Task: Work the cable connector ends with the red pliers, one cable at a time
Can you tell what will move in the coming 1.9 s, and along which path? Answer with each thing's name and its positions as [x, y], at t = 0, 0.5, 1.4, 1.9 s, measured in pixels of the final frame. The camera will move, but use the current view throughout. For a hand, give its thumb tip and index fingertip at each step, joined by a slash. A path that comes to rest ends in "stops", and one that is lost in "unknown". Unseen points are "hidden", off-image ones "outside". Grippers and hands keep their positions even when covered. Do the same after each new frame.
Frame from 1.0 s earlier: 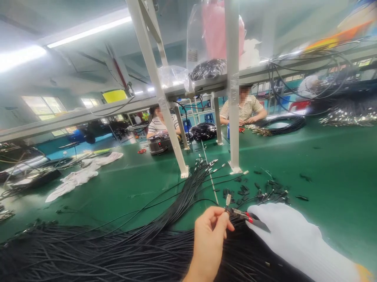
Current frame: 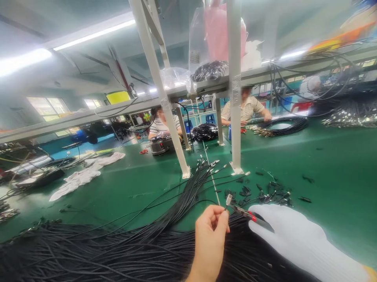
right hand: [252, 220]/[251, 219] [251, 221]/[254, 225] [250, 222]/[253, 225] [252, 221]/[257, 231]

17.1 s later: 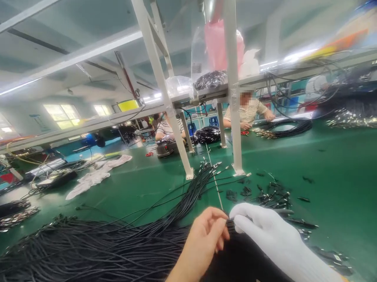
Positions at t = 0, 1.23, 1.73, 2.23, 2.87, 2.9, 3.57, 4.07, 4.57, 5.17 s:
red and grey handled pliers: [277, 211] [277, 211] [277, 211] [277, 211] [277, 211] [255, 219] [247, 210] [239, 201] [252, 206] [241, 224]
black cable with silver connector: [230, 219] [233, 219] [232, 218] [236, 210] [208, 199] [208, 198] [212, 202] [218, 208] [213, 205] [222, 210]
left hand: [225, 219]/[230, 225] [223, 219]/[234, 232] [215, 215]/[221, 221] [239, 214]/[245, 215] [212, 201]/[215, 208] [212, 201]/[215, 209] [211, 203]/[218, 212] [217, 211]/[224, 219] [215, 206]/[220, 213] [222, 214]/[227, 219]
right hand: [237, 216]/[236, 229] [241, 219]/[238, 227] [240, 222]/[240, 232] [242, 213]/[235, 205] [257, 223]/[263, 226] [258, 225]/[263, 228] unknown

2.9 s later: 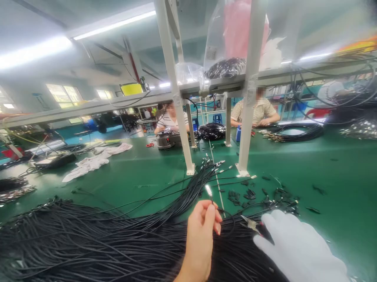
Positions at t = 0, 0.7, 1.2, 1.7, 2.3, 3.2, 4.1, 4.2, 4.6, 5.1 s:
red and grey handled pliers: [260, 226] [256, 218] [251, 208] [264, 214] [249, 232] [250, 233] [249, 231] [250, 231] [249, 234] [253, 232]
black cable with silver connector: [211, 199] [215, 203] [221, 210] [216, 206] [226, 213] [229, 215] [229, 217] [229, 217] [229, 217] [232, 214]
left hand: [217, 203]/[218, 211] [215, 204]/[220, 214] [222, 214]/[226, 222] [220, 209]/[223, 216] [226, 218]/[230, 223] [224, 223]/[232, 228] [223, 218]/[229, 229] [224, 218]/[229, 229] [222, 223]/[231, 232] [228, 220]/[235, 231]

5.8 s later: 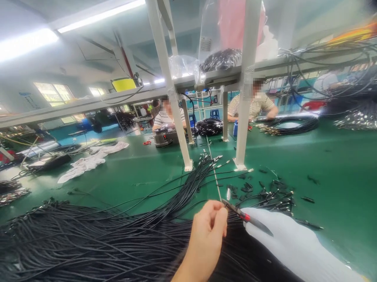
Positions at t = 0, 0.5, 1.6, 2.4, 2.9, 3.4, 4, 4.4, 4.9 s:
red and grey handled pliers: [246, 218] [244, 218] [243, 218] [244, 221] [248, 221] [254, 203] stops
black cable with silver connector: [227, 203] [221, 205] [224, 207] [222, 207] [225, 206] [224, 206] [242, 225] [246, 230] [243, 229]
left hand: [225, 208]/[229, 217] [219, 201]/[224, 217] [221, 206]/[227, 223] [222, 213]/[227, 226] [225, 207]/[229, 223] [226, 206]/[230, 224] [240, 221]/[246, 247] [245, 229]/[243, 253] [245, 229]/[243, 252]
right hand: [247, 222]/[240, 225] [245, 221]/[237, 211] [246, 220]/[240, 219] [244, 221]/[238, 220] [247, 223]/[240, 228] [260, 209]/[253, 192] [260, 225]/[242, 218] [258, 226]/[249, 234] [255, 227]/[249, 236]

